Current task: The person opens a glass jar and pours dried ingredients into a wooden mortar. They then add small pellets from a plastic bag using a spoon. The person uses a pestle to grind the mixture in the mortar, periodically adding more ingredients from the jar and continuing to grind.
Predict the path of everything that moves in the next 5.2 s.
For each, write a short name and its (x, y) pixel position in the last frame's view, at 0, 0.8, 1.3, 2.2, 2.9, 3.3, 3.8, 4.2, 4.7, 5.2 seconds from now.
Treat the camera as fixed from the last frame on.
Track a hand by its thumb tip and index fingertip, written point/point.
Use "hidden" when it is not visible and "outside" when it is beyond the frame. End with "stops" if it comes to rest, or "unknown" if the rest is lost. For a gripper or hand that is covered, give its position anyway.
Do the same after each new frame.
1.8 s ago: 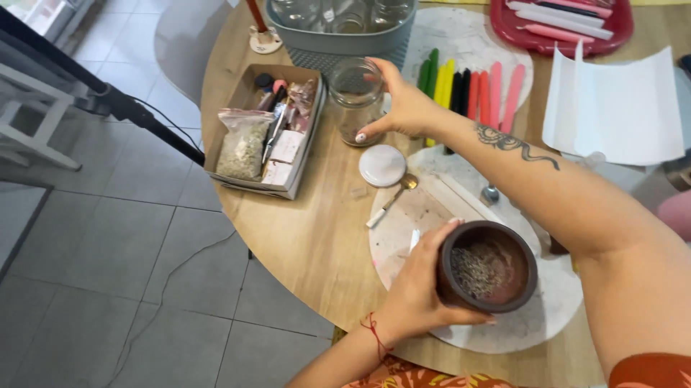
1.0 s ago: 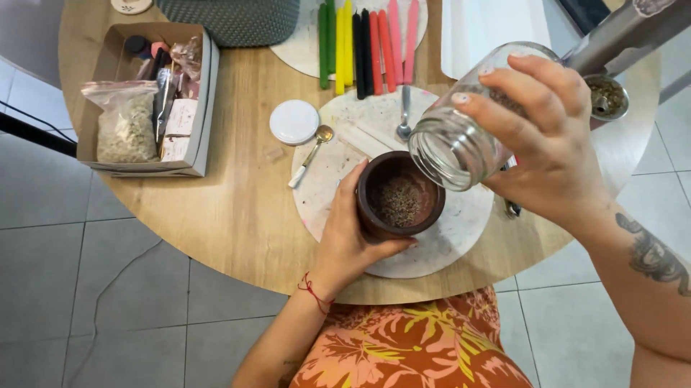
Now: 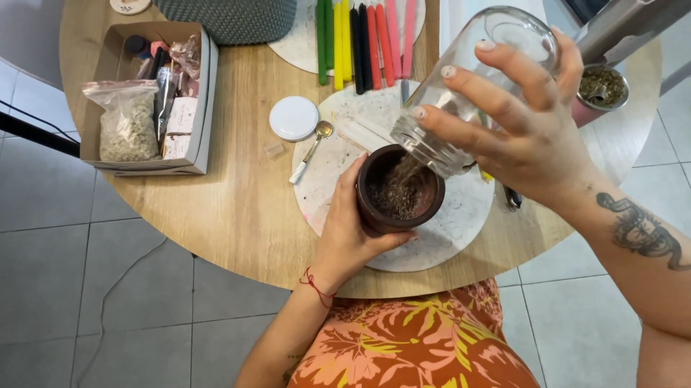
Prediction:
clear glass jar: (475, 93) (466, 116) (464, 111) (273, 31) (254, 45) stops
dark wooden pestle: (454, 134) (454, 134) (454, 134) (454, 134) (454, 134) (468, 123) (410, 186) (406, 191) (400, 197) (395, 203)
left hand: (412, 236)/(364, 157) (422, 232)/(368, 154) (421, 233)/(366, 155) (414, 236)/(361, 155) (418, 232)/(366, 153) (419, 238)/(364, 154) (425, 241)/(365, 154) (428, 229)/(371, 155) stops
right hand: (470, 102)/(428, 111) (433, 136)/(419, 142) (429, 135)/(399, 162) (274, 69)/outside (419, 85)/(448, 102) (483, 127)/(485, 108) (417, 194)/(437, 176) (407, 181)/(411, 185) (422, 186)/(423, 188) (405, 205)/(408, 197)

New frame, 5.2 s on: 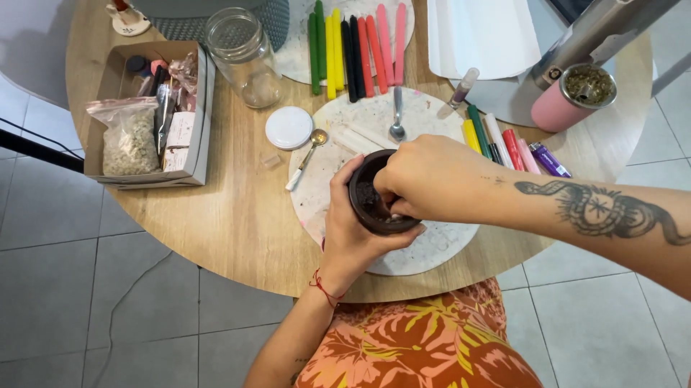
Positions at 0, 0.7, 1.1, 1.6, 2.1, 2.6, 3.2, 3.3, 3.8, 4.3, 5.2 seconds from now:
dark wooden pestle: (385, 204) hidden hidden (383, 183) (385, 182) (388, 190) (392, 199) (390, 200) (381, 202) (378, 199) (395, 192)
right hand: (395, 206)/(397, 198) (399, 191)/(405, 184) (390, 191)/(396, 183) (396, 191)/(403, 184) (399, 187)/(406, 180) (391, 187)/(398, 181) (398, 199)/(406, 193) (389, 204)/(394, 198) (398, 201)/(402, 202) (398, 201)/(410, 203) (414, 187)/(420, 195)

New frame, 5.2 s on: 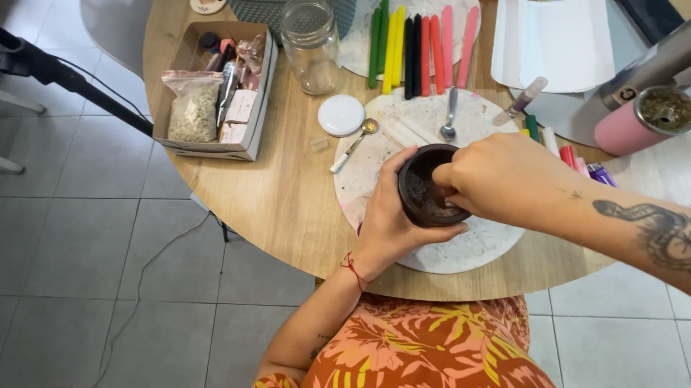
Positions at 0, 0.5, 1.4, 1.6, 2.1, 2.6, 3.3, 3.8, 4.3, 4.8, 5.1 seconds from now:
dark wooden pestle: (441, 192) (441, 195) (427, 197) (424, 198) (438, 200) hidden hidden hidden (431, 199) (438, 201) (443, 202)
right hand: (461, 190)/(465, 198) (453, 203)/(460, 196) (428, 196)/(437, 193) (434, 206)/(442, 201) (448, 207)/(458, 201) (452, 191)/(456, 186) (441, 191)/(443, 190) (431, 196)/(438, 199) (437, 206)/(444, 201) (428, 178)/(436, 182) (450, 208)/(446, 204)

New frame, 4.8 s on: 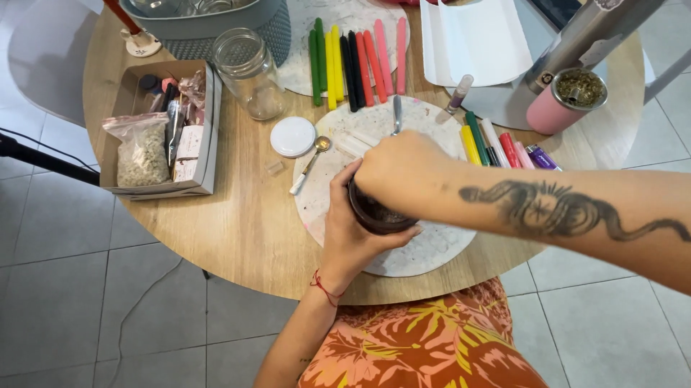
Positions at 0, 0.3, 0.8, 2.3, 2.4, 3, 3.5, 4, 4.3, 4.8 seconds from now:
dark wooden mortar: (385, 196) (388, 191) (388, 193) (389, 195) (389, 194) (391, 197) (377, 187) (398, 206) (326, 178) (377, 197)
dark wooden pestle: (390, 203) (394, 203) hidden (398, 196) (394, 202) (456, 182) (462, 148) (455, 136) (452, 142) (456, 146)
left hand: (416, 234)/(355, 158) (419, 233)/(358, 161) (415, 233)/(358, 161) (417, 233)/(358, 160) (418, 233)/(360, 159) (417, 230)/(357, 154) (406, 219)/(343, 148) (423, 247)/(366, 167) (365, 209)/(291, 146) (402, 234)/(344, 163)
right hand: (379, 183)/(386, 185) (402, 208)/(398, 205) (392, 198)/(390, 204) (402, 198)/(403, 189) (401, 202)/(401, 196) (446, 192)/(451, 171) (453, 158)/(462, 131) (471, 156)/(457, 147) (466, 162)/(452, 154) (439, 193)/(421, 180)

